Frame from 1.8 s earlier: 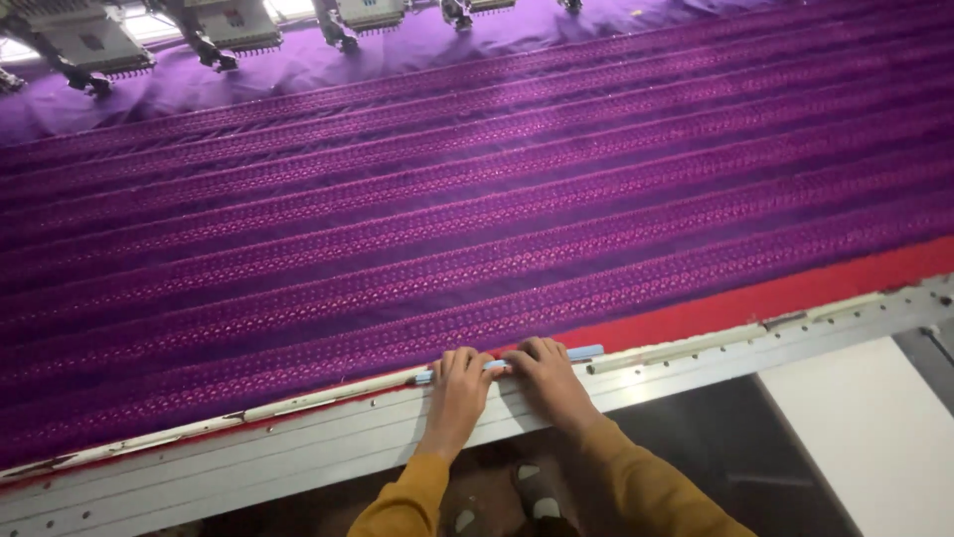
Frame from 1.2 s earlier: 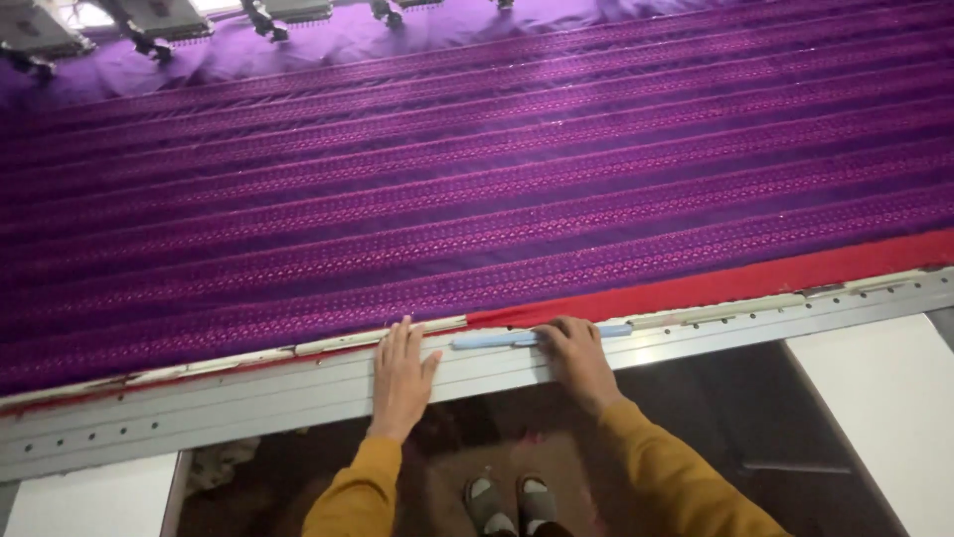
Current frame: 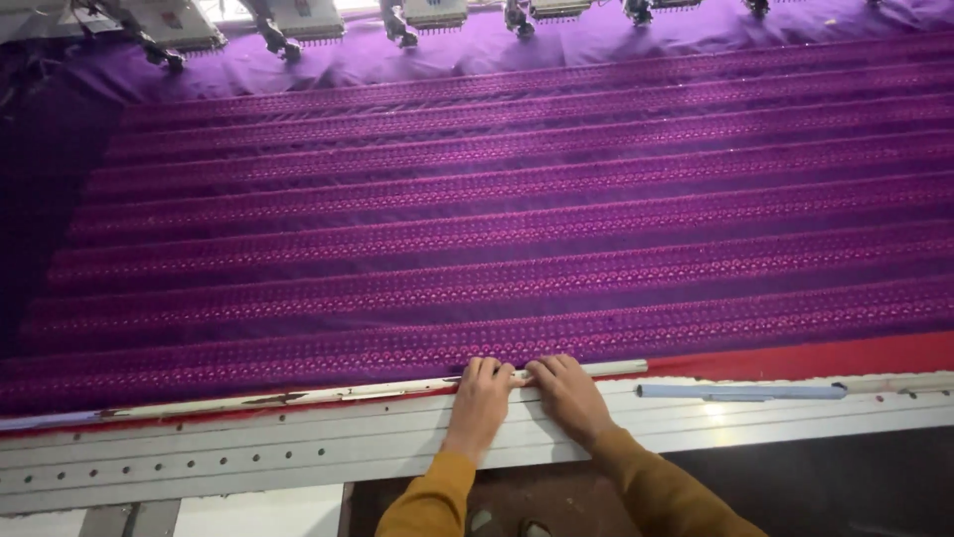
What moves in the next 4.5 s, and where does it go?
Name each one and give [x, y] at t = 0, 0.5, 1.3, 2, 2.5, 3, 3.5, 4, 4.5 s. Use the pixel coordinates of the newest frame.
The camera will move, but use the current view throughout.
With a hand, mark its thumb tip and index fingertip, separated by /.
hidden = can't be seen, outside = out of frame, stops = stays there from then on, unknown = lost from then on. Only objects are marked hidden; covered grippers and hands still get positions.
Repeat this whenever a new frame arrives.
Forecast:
off-white fabric clamp: [552, 374] [553, 369] [552, 412] [557, 404] stops
left hand: [509, 380]/[509, 375] [515, 373]/[511, 373] [358, 435]/[373, 409] [363, 404]/[355, 392] [365, 403]/[354, 389] [364, 402]/[353, 391] [363, 402]/[356, 389] [366, 396]/[355, 393] [365, 380]/[360, 382]
right hand: [542, 386]/[527, 369] [542, 380]/[526, 363] [489, 423]/[464, 398] [388, 402]/[379, 387] [387, 401]/[381, 385] [387, 401]/[380, 386] [389, 400]/[381, 387] [403, 395]/[391, 381] [398, 384]/[390, 382]

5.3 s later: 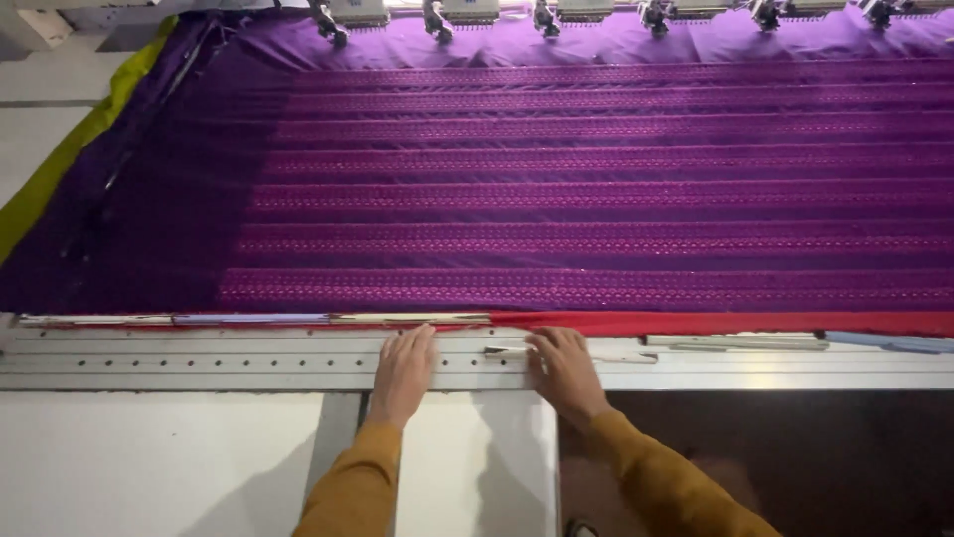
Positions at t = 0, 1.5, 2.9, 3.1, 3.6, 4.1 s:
worn cream fabric clamp: [408, 318] [416, 317] [396, 340] [392, 350] [422, 349] [422, 349]
left hand: [434, 347]/[434, 330] [416, 318]/[403, 314] [386, 344]/[384, 336] [362, 358]/[356, 337] [240, 334]/[248, 327] [252, 321]/[248, 312]
right hand: [531, 356]/[525, 341] [427, 319]/[425, 317] [398, 349]/[395, 338] [400, 363]/[395, 346] [296, 322]/[294, 322] [257, 316]/[256, 315]

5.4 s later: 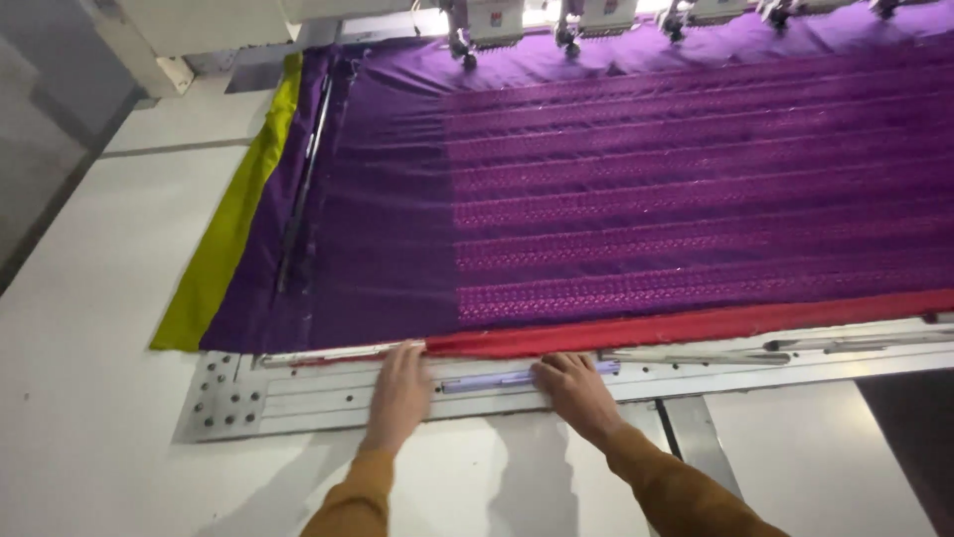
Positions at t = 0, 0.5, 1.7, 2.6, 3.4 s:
white fabric clamp: [343, 354] [347, 353] [340, 350] [334, 368] [244, 433]
left hand: [424, 367]/[422, 346] [349, 355]/[352, 349] [347, 349]/[343, 351] [330, 375]/[338, 363] [105, 497]/[86, 470]
right hand: [538, 386]/[530, 367] [396, 353]/[390, 347] [366, 350]/[363, 352] [369, 372]/[371, 370] [159, 484]/[159, 482]

